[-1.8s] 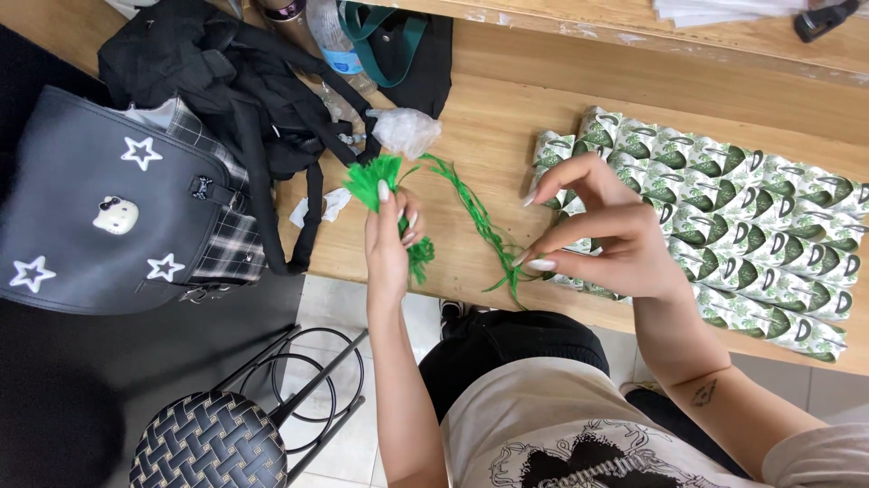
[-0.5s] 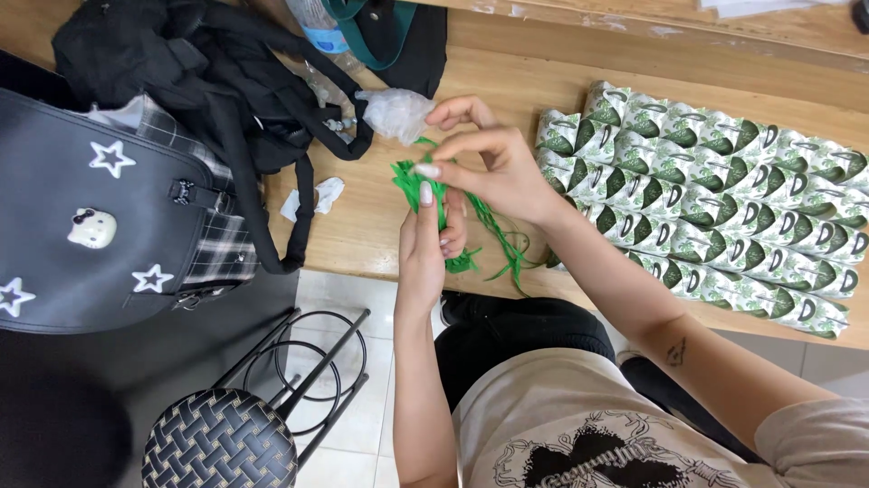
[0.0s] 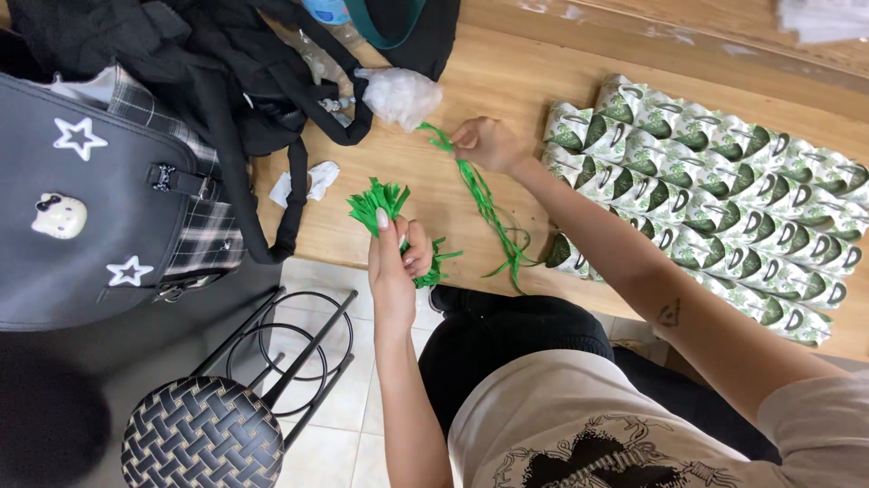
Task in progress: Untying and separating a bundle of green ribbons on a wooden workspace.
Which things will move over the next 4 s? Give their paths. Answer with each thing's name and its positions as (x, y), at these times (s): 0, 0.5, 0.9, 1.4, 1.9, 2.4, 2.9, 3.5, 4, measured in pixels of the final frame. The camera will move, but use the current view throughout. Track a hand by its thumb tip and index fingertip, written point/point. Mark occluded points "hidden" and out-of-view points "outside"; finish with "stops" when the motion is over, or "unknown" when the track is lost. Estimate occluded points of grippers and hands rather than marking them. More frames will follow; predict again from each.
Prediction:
bundle of green ribbons: (396, 233) (395, 240) (399, 234) (420, 228) (467, 250) (446, 272) (398, 274) (403, 224) (478, 151)
single green ribbon: (483, 197) (480, 192) (478, 180) (486, 237) (501, 277) hidden hidden hidden hidden
single green ribbon: hidden hidden hidden hidden hidden hidden (497, 185) (502, 184) (527, 191)
left hand: (377, 213)/(400, 244) (383, 221)/(403, 250) (396, 213)/(404, 246) (406, 199)/(428, 224) (458, 232)/(479, 224) (451, 267)/(463, 287) (381, 252)/(400, 280) (387, 201)/(401, 234) (469, 132)/(501, 160)
right hand: (454, 156)/(456, 141) (446, 135)/(448, 130) (480, 140)/(482, 136) (497, 239)/(488, 230) (490, 257)/(485, 246) (477, 209)/(470, 207) (461, 139)/(482, 136) (502, 155)/(495, 146) (526, 209)/(527, 201)

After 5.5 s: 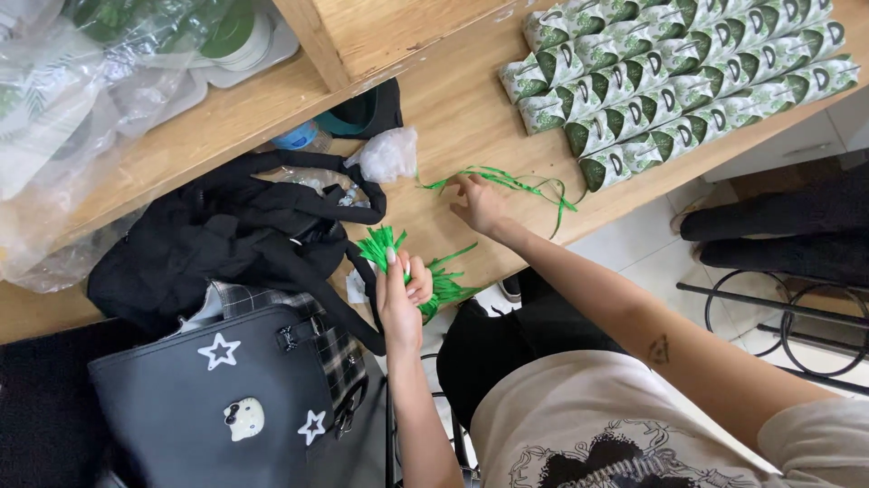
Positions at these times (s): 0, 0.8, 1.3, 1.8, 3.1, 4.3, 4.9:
bundle of green ribbons: (407, 271) (424, 247) (432, 223) (499, 184) (406, 284) (461, 197) (469, 215)
single green ribbon: (509, 180) (496, 182) (502, 185) (528, 183) hidden hidden hidden
single green ribbon: hidden hidden hidden hidden (443, 172) (500, 214) (616, 222)
left hand: (387, 252)/(404, 275) (411, 220)/(425, 243) (421, 191)/(433, 218) (496, 166)/(515, 194) (388, 275)/(414, 291) (449, 187)/(477, 192) (450, 185)/(489, 201)
right hand: (454, 207)/(450, 185) (488, 169)/(485, 147) (517, 193)/(509, 188) (528, 201)/(528, 188) (449, 182)/(445, 163) (511, 254)/(512, 234) (649, 272)/(639, 256)

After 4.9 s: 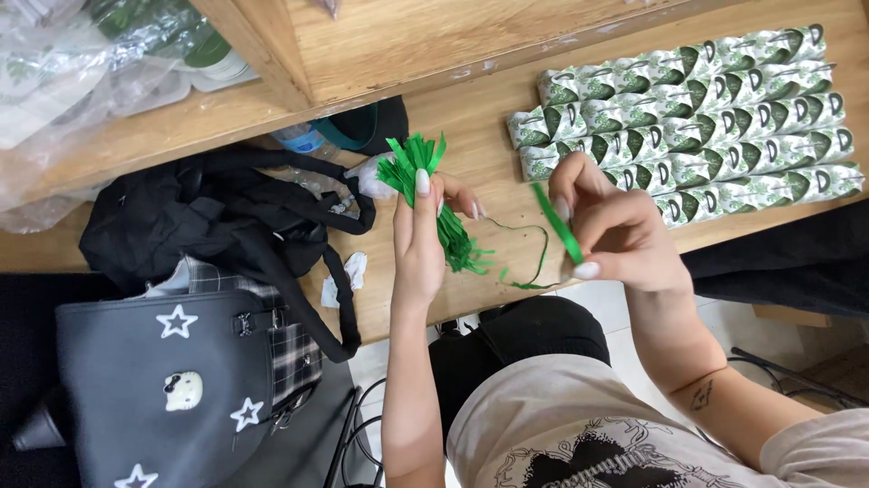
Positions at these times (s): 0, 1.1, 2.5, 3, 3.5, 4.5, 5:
bundle of green ribbons: (437, 207) (431, 237) (373, 284) (381, 272) (429, 212) (550, 163) (567, 144)
single green ribbon: (559, 230) (467, 250) hidden hidden hidden hidden hidden
single green ribbon: (540, 241) (540, 241) (488, 216) (490, 218) (501, 184) (572, 153) hidden
left hand: (420, 177)/(460, 200) (421, 222)/(456, 231) (355, 274)/(378, 295) (356, 252)/(378, 277) (414, 189)/(433, 217) (553, 134)/(576, 145) (577, 109)/(582, 144)
right hand: (581, 279)/(577, 266) (474, 242)/(474, 230) (437, 201)/(432, 181) (455, 183)/(451, 170) (524, 217)/(522, 212) (571, 145)/(572, 141) (590, 92)/(595, 85)

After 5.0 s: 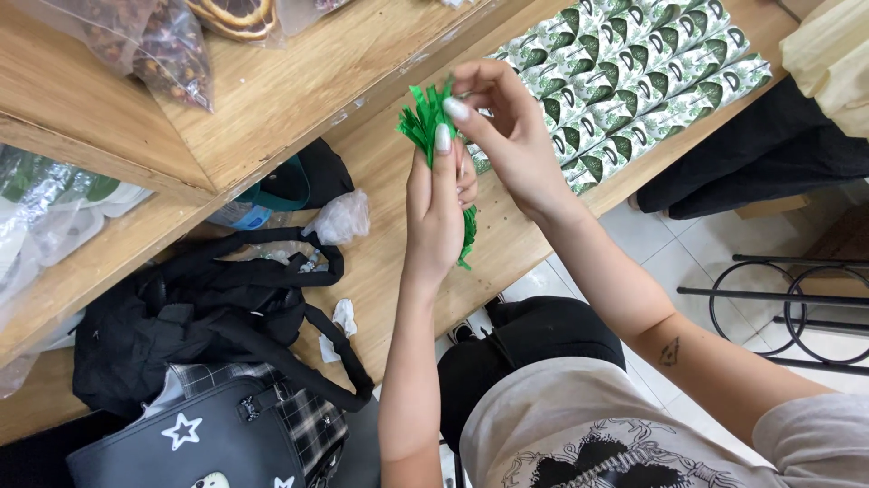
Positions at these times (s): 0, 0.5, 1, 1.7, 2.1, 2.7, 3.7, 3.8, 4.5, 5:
bundle of green ribbons: (445, 169) (488, 166) (416, 186) (590, 291) (655, 292) (626, 278) (456, 299) (454, 301) (462, 292) (469, 264)
left hand: (439, 137)/(462, 163) (490, 39)/(513, 69) (282, 47)/(319, 98) (559, 189)/(562, 226) (725, 217)/(706, 240) (534, 209)/(554, 234) (431, 263)/(452, 282) (427, 256)/(451, 274) (403, 245)/(425, 270) (403, 218)/(423, 240)
right hand: (447, 115)/(450, 105) (499, 128)/(475, 144) (538, 231)/(559, 254) (587, 254)/(567, 265) (624, 316)/(589, 237) (658, 275)/(677, 303) (506, 293)/(455, 249) (500, 284)/(445, 254) (495, 301)/(478, 254) (492, 227)/(481, 279)

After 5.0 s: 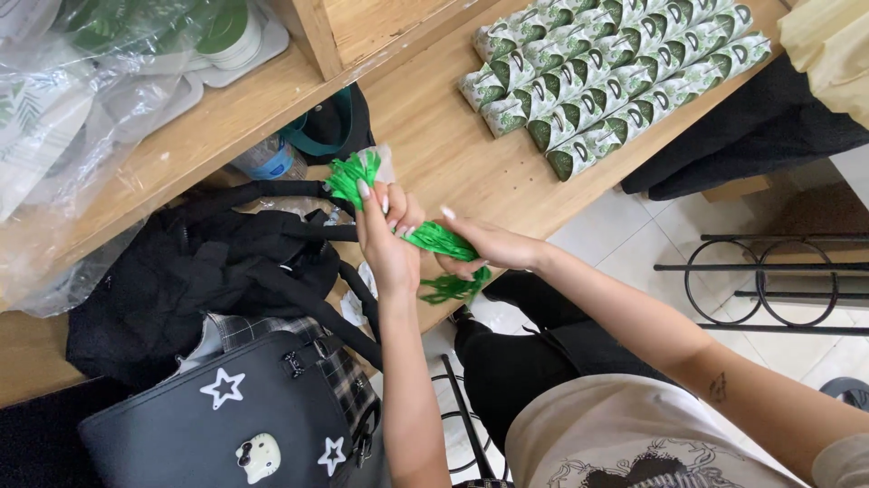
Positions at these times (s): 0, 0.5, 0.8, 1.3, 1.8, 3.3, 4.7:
bundle of green ribbons: (432, 237) (454, 253) (464, 259) (497, 278) (517, 286) (472, 411) outside
left hand: (361, 182)/(383, 208) (364, 239)/(376, 253) (370, 270)/(384, 280) (402, 316)/(410, 330) (420, 333)/(430, 344) outside/(470, 485) outside
right hand: (456, 199)/(443, 257) (494, 250)/(517, 260) (503, 236)/(523, 246) (556, 252)/(555, 247) (581, 258)/(582, 244) (562, 360)/(548, 325) outside

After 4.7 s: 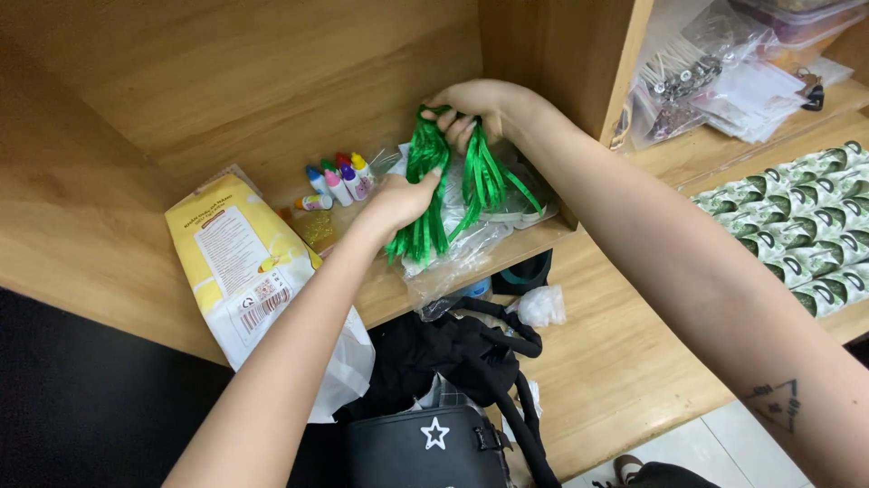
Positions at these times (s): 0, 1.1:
bundle of green ribbons: (437, 149) (483, 151)
left hand: (423, 170)/(388, 187) (483, 85)/(492, 107)
right hand: (427, 105)/(431, 117) (499, 99)/(496, 117)

